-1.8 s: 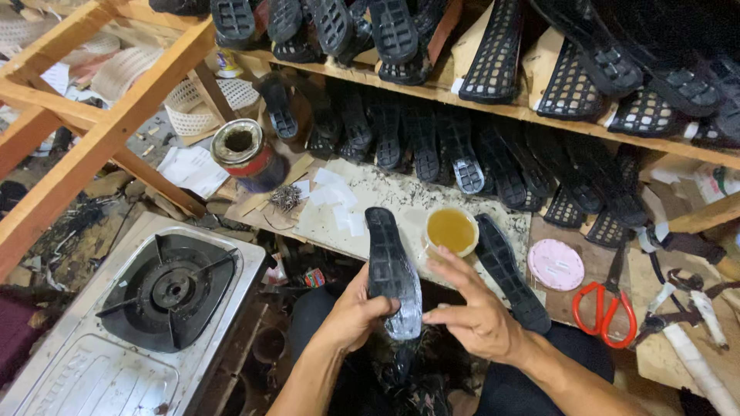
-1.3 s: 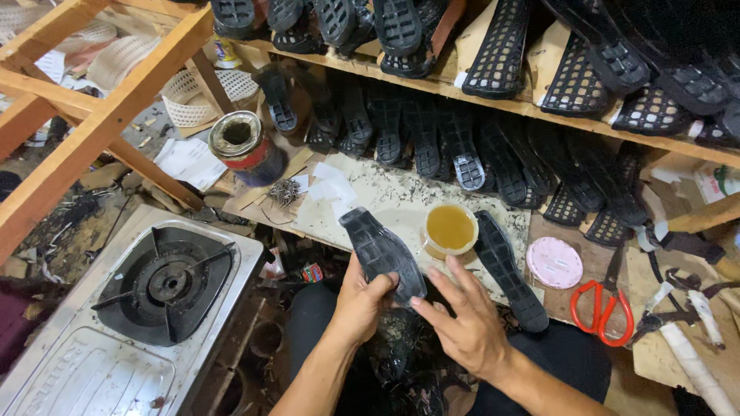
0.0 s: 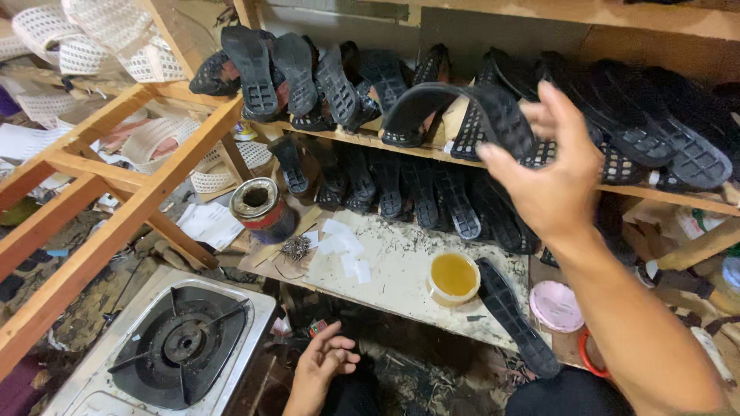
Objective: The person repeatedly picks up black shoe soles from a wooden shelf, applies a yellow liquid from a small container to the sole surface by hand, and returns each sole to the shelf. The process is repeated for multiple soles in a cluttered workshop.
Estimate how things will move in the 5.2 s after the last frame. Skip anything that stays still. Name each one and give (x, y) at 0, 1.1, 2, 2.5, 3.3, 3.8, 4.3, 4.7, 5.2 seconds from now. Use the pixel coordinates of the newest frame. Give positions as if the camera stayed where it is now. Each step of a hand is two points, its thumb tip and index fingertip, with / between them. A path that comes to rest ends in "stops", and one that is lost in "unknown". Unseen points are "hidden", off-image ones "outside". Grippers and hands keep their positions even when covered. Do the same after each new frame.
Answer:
black rubber shoe sole: (460, 102) (434, 94) (437, 108) stops
black rubber shoe sole: (516, 317) (516, 317) (516, 317) (526, 297) (392, 378) (415, 377) (417, 364) (405, 343) (405, 346)
left hand: (343, 346)/(341, 317) (342, 342)/(343, 316) (337, 350)/(338, 327) (412, 364)/(417, 339) (382, 352)/(390, 341) (407, 348)/(418, 329) (406, 342)/(416, 325) (391, 316)/(398, 307) (404, 360)/(406, 339)
right hand: (483, 154)/(538, 91) (425, 142)/(449, 82) (496, 294)/(493, 252) (527, 304)/(540, 272) (450, 306)/(454, 280) (451, 373)/(429, 352) (459, 368)/(431, 358) (442, 376)/(432, 349) (448, 308)/(450, 272)

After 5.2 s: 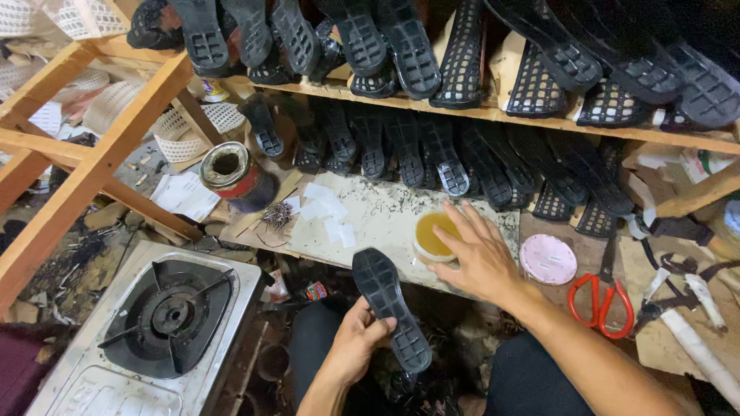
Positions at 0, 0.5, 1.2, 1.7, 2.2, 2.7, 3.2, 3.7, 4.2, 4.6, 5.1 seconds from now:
black rubber shoe sole: (391, 309) (406, 313) (398, 301) (375, 271) (417, 331) (392, 307) (408, 319) (405, 308) (411, 319) (404, 309) (401, 297)
left hand: (392, 321)/(395, 300) (405, 334)/(412, 300) (398, 311)/(404, 276) (393, 290)/(383, 259) (387, 334)/(412, 304) (391, 316)/(391, 284) (405, 314)/(412, 275) (406, 307)/(405, 274) (411, 331)/(420, 290) (405, 330)/(411, 285) (403, 314)/(403, 269)
right hand: (435, 268)/(437, 232) (442, 315)/(421, 289) (444, 313)/(419, 305) (432, 323)/(414, 309) (442, 281)/(438, 229) (445, 267)/(447, 235) (440, 301)/(413, 280) (446, 319)/(428, 314) (440, 303)/(415, 283) (449, 303)/(423, 290) (444, 306)/(421, 292)

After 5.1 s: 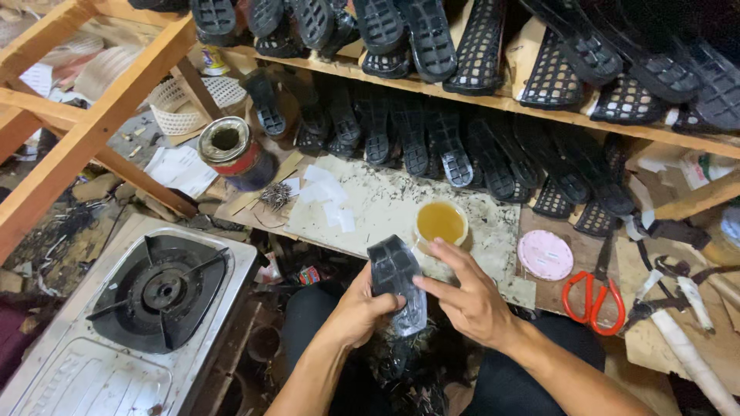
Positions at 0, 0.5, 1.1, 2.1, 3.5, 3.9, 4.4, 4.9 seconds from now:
black rubber shoe sole: (398, 284) (386, 268) (407, 310) (412, 334) outside (484, 5) (496, 30) (496, 30)
black rubber shoe sole: (572, 35) (572, 35) (572, 35) (572, 35) (572, 35) (572, 35) outside (574, 19)
left hand: (399, 301)/(402, 257) (398, 285)/(390, 248) (401, 342)/(419, 287) (362, 353)/(395, 322) (337, 278)/(338, 255) (336, 279)/(338, 258) (335, 280)/(338, 257) (364, 293)/(361, 255)
right hand: (440, 296)/(419, 281) (426, 320)/(404, 313) (457, 290)/(432, 273) (473, 351)/(415, 288) (483, 42)/outside (487, 67)/(515, 5) (561, 70)/(583, 22) (518, 150)/(521, 141)

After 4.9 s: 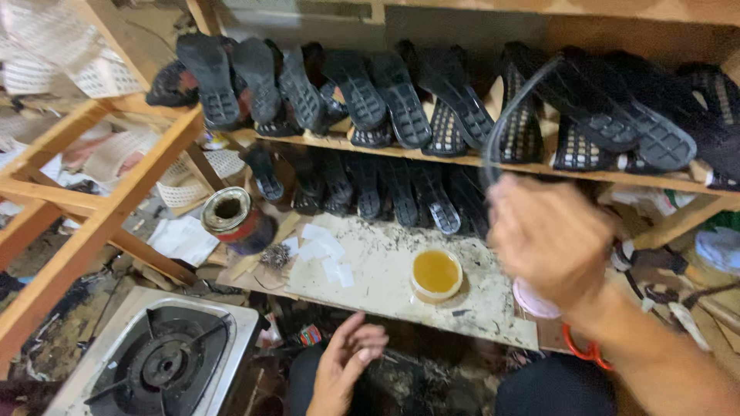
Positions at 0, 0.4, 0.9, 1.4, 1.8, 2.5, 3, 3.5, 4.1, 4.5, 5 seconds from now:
black rubber shoe sole: (512, 116) (373, 333) (384, 378) (402, 370) (389, 344) (392, 347) (404, 351) (395, 333) (383, 315) (423, 362) (400, 351)
left hand: (369, 349)/(363, 309) (373, 338)/(375, 322) (382, 358)/(389, 337) (396, 349)/(403, 325) (378, 327)/(381, 310) (396, 369)/(395, 333) (397, 364)/(401, 333) (396, 345)/(396, 308) (405, 367)/(388, 319) (412, 384)/(417, 340) (396, 350)/(398, 313)
right hand: (495, 202)/(496, 195) (422, 335)/(421, 307) (443, 319)/(446, 313) (439, 363)/(415, 354) (427, 379)/(414, 343) (443, 311)/(448, 304) (441, 353)/(423, 350) (444, 356)/(420, 350) (435, 341)/(435, 289) (432, 322)/(422, 276) (442, 308)/(446, 289)

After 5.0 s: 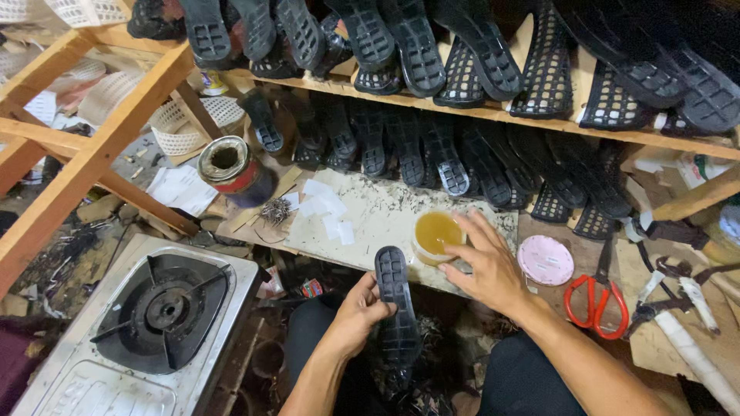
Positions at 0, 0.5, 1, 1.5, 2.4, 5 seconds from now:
black rubber shoe sole: (397, 310) (412, 319) (403, 293) (393, 307) (407, 298) (388, 366)
left hand: (393, 308)/(397, 273) (407, 315)/(419, 273) (401, 290)/(403, 272) (394, 314)/(398, 278) (406, 320)/(410, 277) (356, 370)/(382, 310)
right hand: (443, 270)/(448, 251) (443, 278)/(420, 257) (432, 313)/(421, 287) (443, 268)/(444, 243) (436, 311)/(420, 278) (444, 381)/(397, 305)

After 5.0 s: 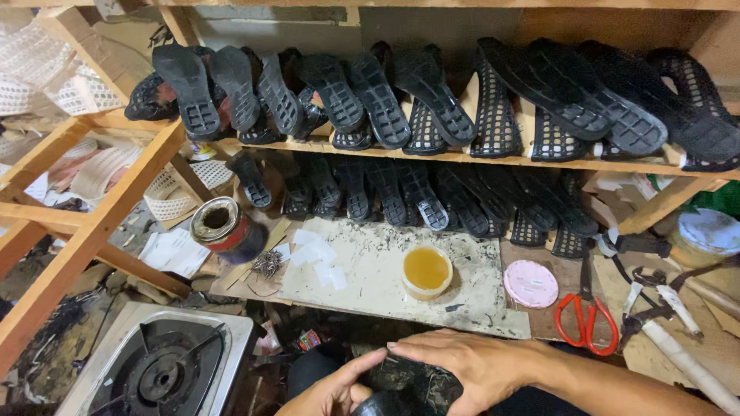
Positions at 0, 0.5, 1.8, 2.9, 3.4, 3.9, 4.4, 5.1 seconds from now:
black rubber shoe sole: (387, 404) (409, 378) (479, 95) stops
black rubber shoe sole: (543, 90) (543, 90) (532, 80) (369, 332) (343, 342) (359, 349) (376, 366) (387, 350)
black rubber shoe sole: (607, 102) (607, 102) (607, 102) (398, 299) (482, 254) (510, 286) stops
left hand: outside/(381, 353) (351, 412)/(362, 335) (330, 337)/(328, 312) (363, 324)/(382, 320) (336, 338)/(361, 325) (360, 347)/(372, 344) (374, 356)/(380, 335) (380, 332)/(387, 317)
right hand: outside/(394, 345) (462, 390)/(407, 327) (550, 127)/(549, 76) (414, 338)/(412, 287) (488, 295)/(497, 256) (442, 302)/(441, 268) (438, 318)/(436, 310) (430, 357)/(406, 354)

